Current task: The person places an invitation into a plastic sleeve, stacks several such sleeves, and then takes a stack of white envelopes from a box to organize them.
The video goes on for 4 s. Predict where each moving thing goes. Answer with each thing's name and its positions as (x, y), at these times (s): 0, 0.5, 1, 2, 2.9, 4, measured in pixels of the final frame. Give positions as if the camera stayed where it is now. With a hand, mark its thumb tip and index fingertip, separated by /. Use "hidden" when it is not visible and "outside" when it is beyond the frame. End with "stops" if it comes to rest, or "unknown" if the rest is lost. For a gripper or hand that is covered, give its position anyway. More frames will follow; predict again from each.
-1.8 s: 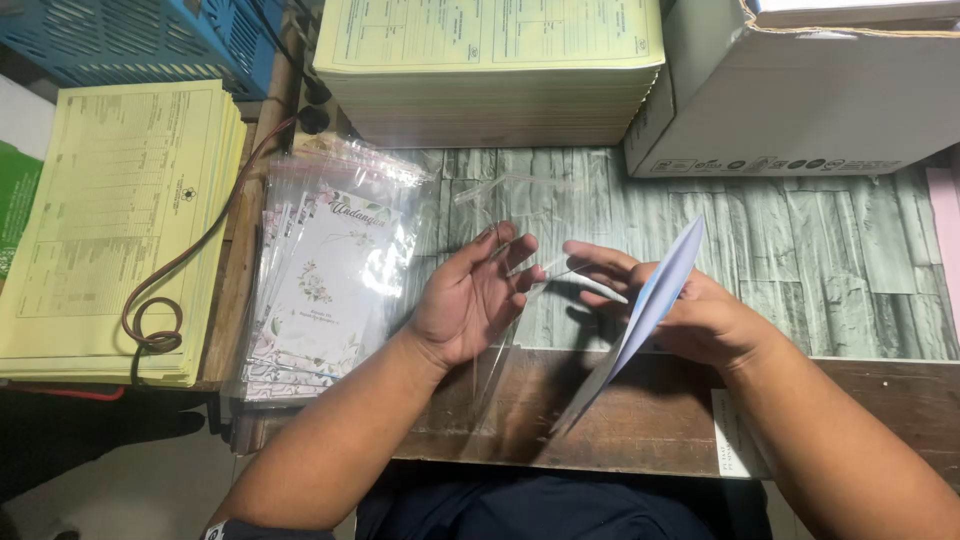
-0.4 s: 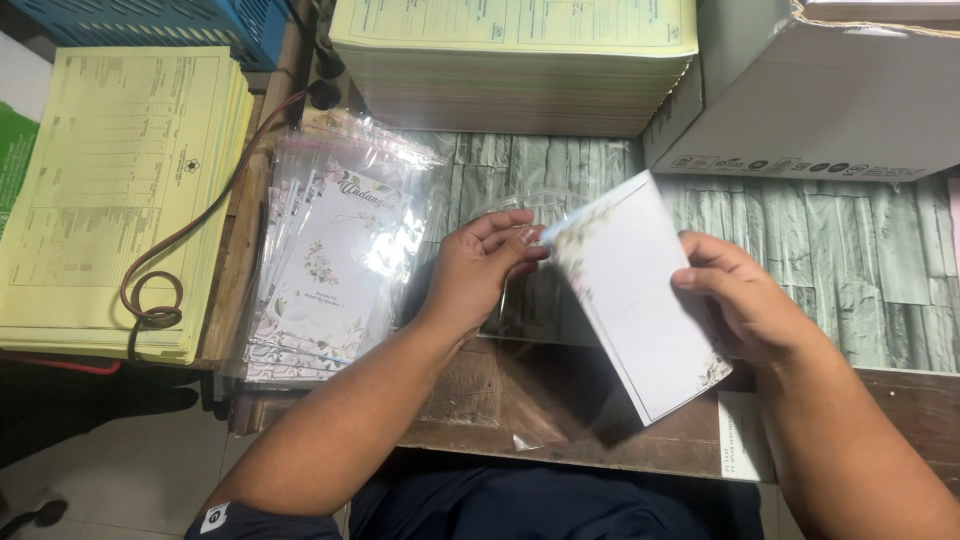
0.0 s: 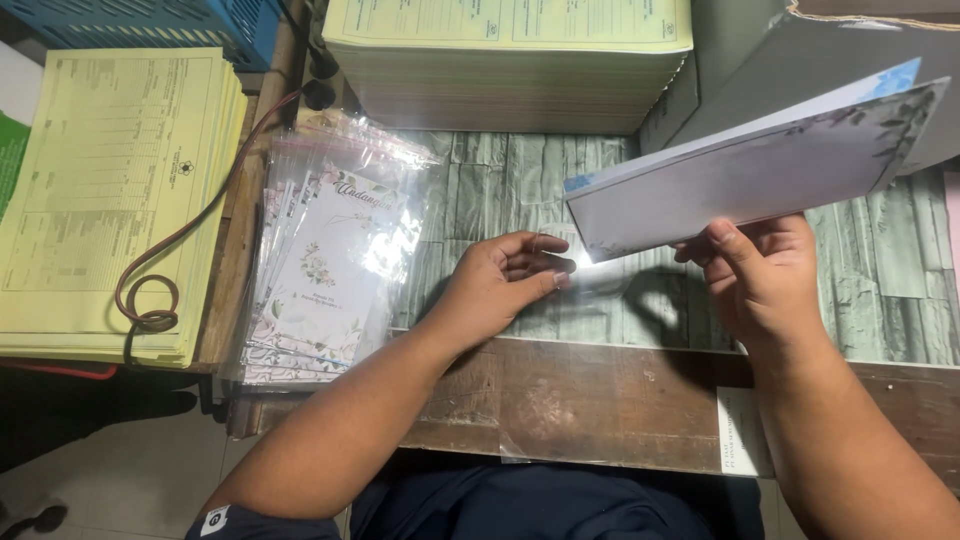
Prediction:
floral invitation card: (750, 172) (704, 174) (692, 179) (665, 199) (668, 196) (590, 312)
clear plastic sleeve: (543, 315) (556, 314) (561, 320) (562, 325) (558, 329) (578, 327)
left hand: (560, 282)/(564, 249) (567, 284)/(567, 258) (560, 281)/(550, 239) (561, 288)/(548, 238) (572, 295)/(566, 291) (575, 297)/(578, 283)
right hand: (719, 225)/(729, 212) (704, 225)/(712, 211) (704, 230)/(708, 203) (675, 250)/(678, 235) (674, 250)/(680, 242) (672, 266)/(661, 238)

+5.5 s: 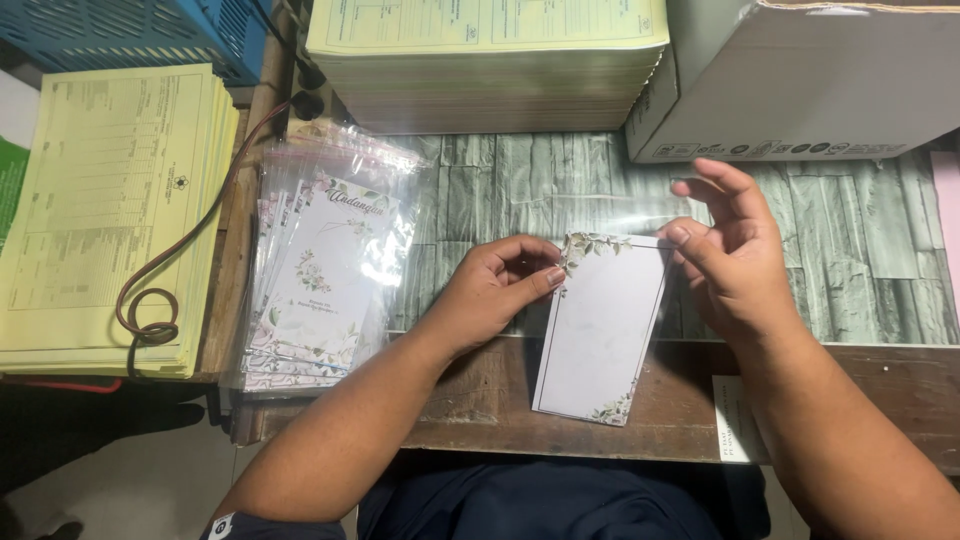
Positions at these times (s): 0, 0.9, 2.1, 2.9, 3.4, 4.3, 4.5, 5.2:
floral invitation card: (600, 327) (600, 260) (329, 295) (324, 287) (326, 287) (334, 281) stops
clear plastic sleeve: (600, 307) (613, 234) (333, 283) (327, 276) (327, 276) (335, 270) stops
left hand: (557, 272)/(561, 256) (570, 370)/(521, 278) (312, 259)/(249, 248) (294, 252)/(239, 247) (314, 256)/(265, 241) (306, 240)/(251, 205) (308, 238)/(268, 214) (317, 240)/(278, 202)
right hand: (670, 232)/(701, 167) (592, 304)/(588, 290) (478, 339)/(461, 281) (414, 317)/(399, 279) stops

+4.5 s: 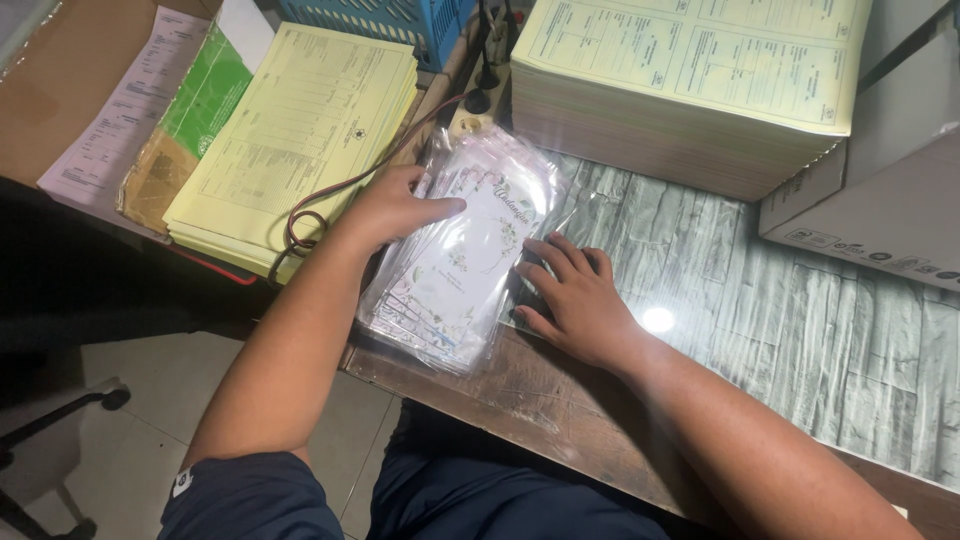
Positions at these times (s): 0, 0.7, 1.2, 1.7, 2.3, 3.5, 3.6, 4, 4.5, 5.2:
stack of sleeved invitations: (458, 251) (458, 252) (462, 249) (464, 249) (465, 245) (759, 197) (754, 196) (745, 200) (712, 191) (703, 203)
left hand: (462, 211)/(425, 182) (468, 215)/(438, 174) (470, 213)/(443, 174) (476, 193)/(430, 127) (460, 228)/(435, 164) (707, 262)/(677, 154) (697, 247)/(668, 153) (694, 242)/(679, 169) (689, 234)/(680, 196) (659, 249)/(659, 210)
right hand: (519, 309)/(521, 273) (518, 309)/(520, 272) (520, 309)/(521, 272) (520, 309)/(522, 273) (523, 311)/(522, 275) (729, 250)/(772, 215) (740, 249)/(781, 209) (790, 245)/(801, 207) (775, 250)/(765, 236) (799, 254)/(785, 256)

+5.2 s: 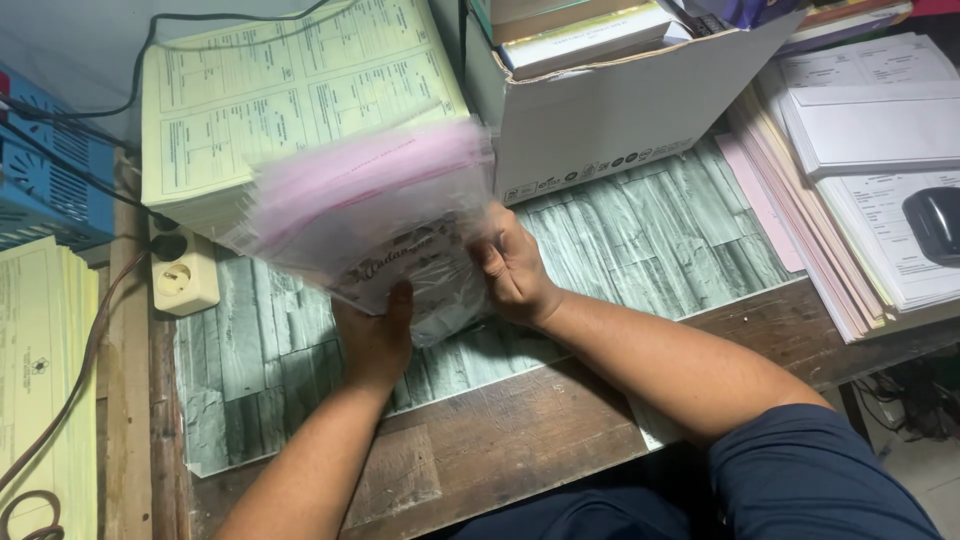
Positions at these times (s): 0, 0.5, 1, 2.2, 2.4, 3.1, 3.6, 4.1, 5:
stack of sleeved invitations: (393, 240) (386, 249) (424, 262) (642, 211) stops
stack of white envelopes: (878, 127) (878, 127) (878, 127) (878, 127) (878, 127) (878, 127) (878, 127) (878, 127) (712, 227)
left hand: (404, 287)/(382, 255) (371, 261)/(384, 247) (403, 265)/(425, 257) (370, 255)/(439, 264) (378, 250)/(437, 263) (394, 256)/(439, 264) (400, 255)/(442, 262) (417, 264)/(447, 265) (415, 264)/(442, 263)
right hand: (481, 240)/(480, 243) (441, 236)/(472, 262) (461, 236)/(486, 270) (678, 237)/(665, 236) (666, 246)/(646, 248) (610, 289)/(617, 295) (630, 278)/(630, 278) (902, 187)/(929, 153) unknown

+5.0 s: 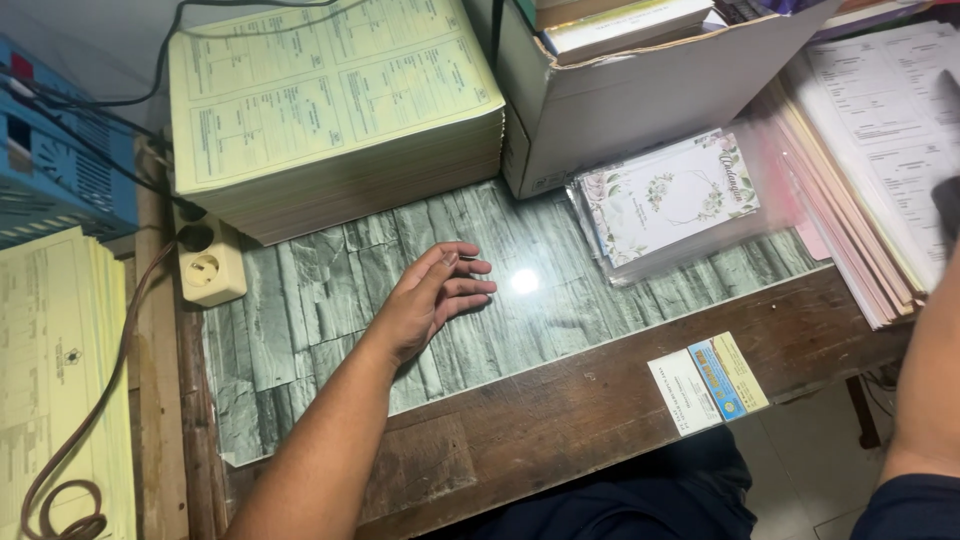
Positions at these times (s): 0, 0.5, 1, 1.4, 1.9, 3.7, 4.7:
stack of white envelopes: (753, 224) (693, 261) (456, 289) (468, 251) (481, 229) (372, 271) (368, 241)
blue and white envelope box: hidden hidden hidden hidden hidden (693, 125) (463, 315)
left hand: (452, 252)/(476, 252) (419, 276)/(510, 289) (452, 275)/(433, 259) (452, 301)/(385, 232) (459, 306)/(438, 268) (319, 293)/(284, 247) (380, 357)/(373, 305)

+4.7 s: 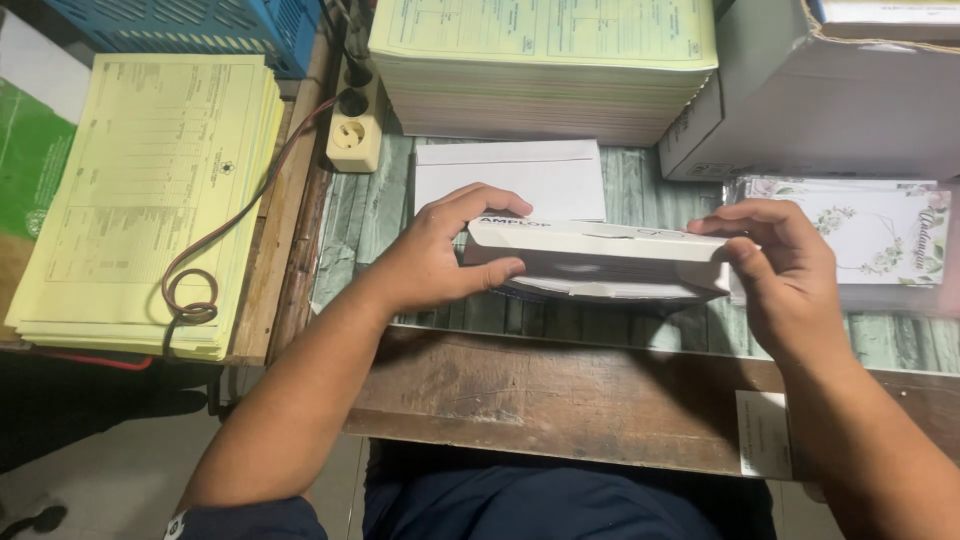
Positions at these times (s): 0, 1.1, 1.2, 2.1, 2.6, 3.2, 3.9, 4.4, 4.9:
blue and white envelope box: (600, 258) (597, 239) (599, 242) (597, 239) (594, 243) (591, 246) (588, 251) (591, 251) (601, 262)
left hand: (517, 262)/(525, 213) (482, 200)/(491, 198) (478, 203)/(499, 201) (482, 296)/(499, 196) (485, 291)/(500, 196) (486, 287)/(500, 202) (489, 280)/(500, 206) stops
right hand: (733, 241)/(721, 221) (725, 224)/(714, 223) (733, 231)/(706, 224) (660, 317)/(665, 263) (653, 320)/(664, 262) (653, 323)/(664, 263) (670, 316)/(670, 261) (684, 282)/(699, 262) (720, 283)/(758, 271)

